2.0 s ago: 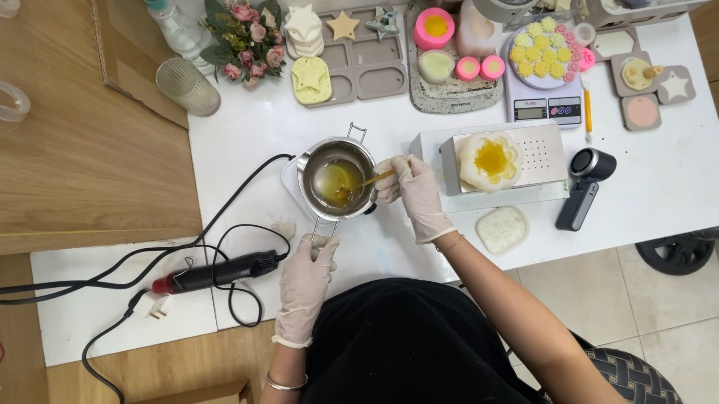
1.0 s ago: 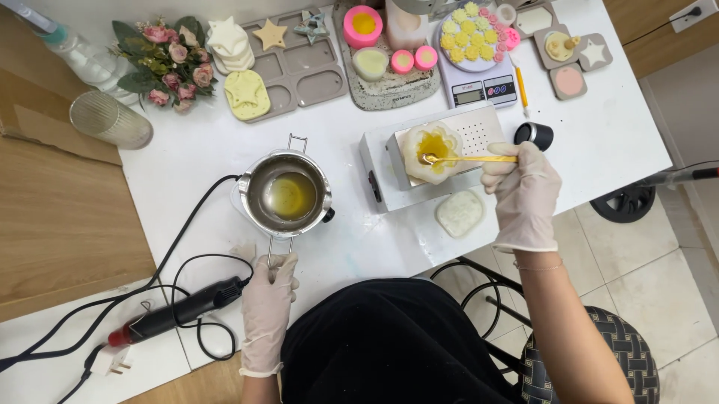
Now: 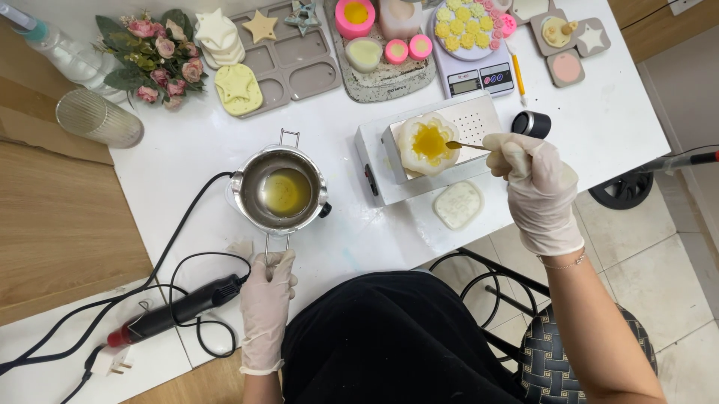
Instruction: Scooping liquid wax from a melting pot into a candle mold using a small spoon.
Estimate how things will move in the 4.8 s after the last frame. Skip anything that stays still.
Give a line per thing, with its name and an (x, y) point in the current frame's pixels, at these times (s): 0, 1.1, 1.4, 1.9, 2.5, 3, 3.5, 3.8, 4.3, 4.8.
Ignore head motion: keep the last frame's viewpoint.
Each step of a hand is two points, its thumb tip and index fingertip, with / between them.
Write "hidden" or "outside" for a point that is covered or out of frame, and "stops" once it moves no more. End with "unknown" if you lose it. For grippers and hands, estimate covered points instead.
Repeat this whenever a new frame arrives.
small gold spoon: (483, 148) (322, 190) (327, 194) (450, 160) (484, 152) (484, 151) (348, 189) (326, 190) (331, 193) (449, 155)
right hand: (504, 144)/(497, 142) (352, 165)/(337, 178) (371, 168)/(350, 180) (514, 157)/(479, 154) (541, 154)/(511, 151) (548, 149)/(521, 153) (394, 176)/(374, 180) (355, 174)/(342, 183) (375, 171)/(354, 180) (513, 158)/(478, 154)

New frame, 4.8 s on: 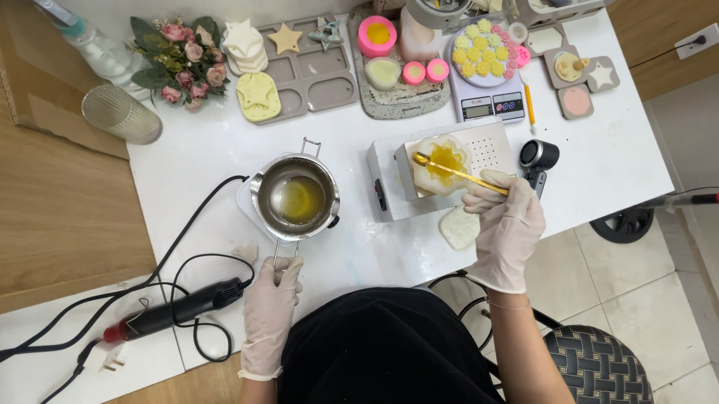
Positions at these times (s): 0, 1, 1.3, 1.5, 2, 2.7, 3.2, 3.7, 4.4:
small gold spoon: (461, 174) (487, 164) (497, 159) (501, 161) (368, 198) (341, 195) (417, 184) (492, 163) (498, 159)
right hand: (523, 181)/(489, 175) (535, 171)/(520, 168) (529, 156)/(513, 151) (550, 155)/(520, 154) (393, 187)/(372, 188) (369, 177)/(347, 186) (465, 178)/(438, 177) (535, 160)/(506, 157) (542, 148)/(513, 150)

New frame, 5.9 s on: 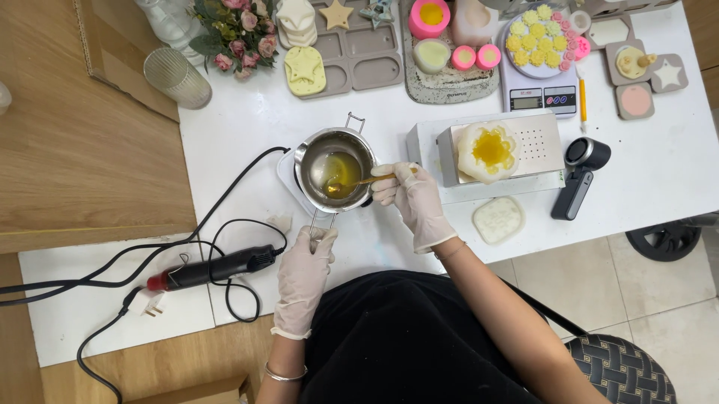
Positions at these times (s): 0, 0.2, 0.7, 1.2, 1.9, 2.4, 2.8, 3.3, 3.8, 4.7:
small gold spoon: (371, 181) (377, 179) (492, 159) (533, 162) (546, 164) (378, 183) (370, 180) (400, 179) (539, 168) (518, 170)
right hand: (399, 163)/(379, 172) (410, 164)/(387, 171) (552, 161)/(516, 156) (581, 160)/(551, 156) (581, 168)/(558, 161) (401, 169)/(383, 176) (393, 163)/(376, 172) (446, 168)/(416, 172) (587, 171)/(554, 164) (544, 176)/(531, 166)

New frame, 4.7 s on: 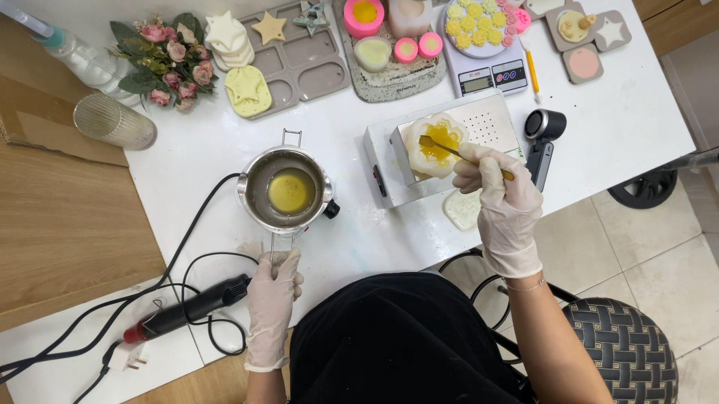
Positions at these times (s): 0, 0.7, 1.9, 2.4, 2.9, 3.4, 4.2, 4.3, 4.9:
small gold spoon: (464, 157) (336, 187) (403, 159) (488, 152) (479, 157) (441, 169) (329, 188) (330, 189) (410, 164)
right hand: (489, 160)/(476, 151) (352, 173)/(338, 182) (458, 143)/(425, 144) (535, 146)/(507, 145) (513, 150)/(489, 150) (491, 165)/(462, 162) (353, 165)/(337, 178) (355, 165)/(336, 178) (470, 153)/(435, 153)

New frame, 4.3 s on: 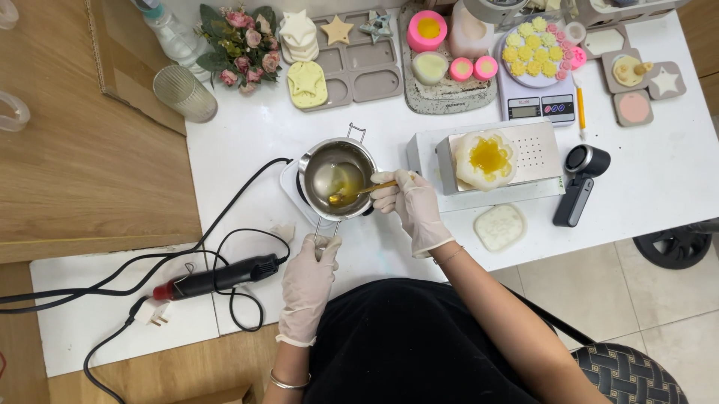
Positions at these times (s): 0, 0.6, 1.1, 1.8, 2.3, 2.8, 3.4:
small gold spoon: (372, 189) (460, 174) (530, 166) (538, 160) (523, 163) (389, 192) (371, 186)
right hand: (400, 170)/(379, 179) (522, 172)/(486, 168) (594, 169)/(559, 166) (587, 155)/(554, 156) (549, 162)/(531, 159) (417, 182)/(398, 186) (397, 168)/(380, 179)

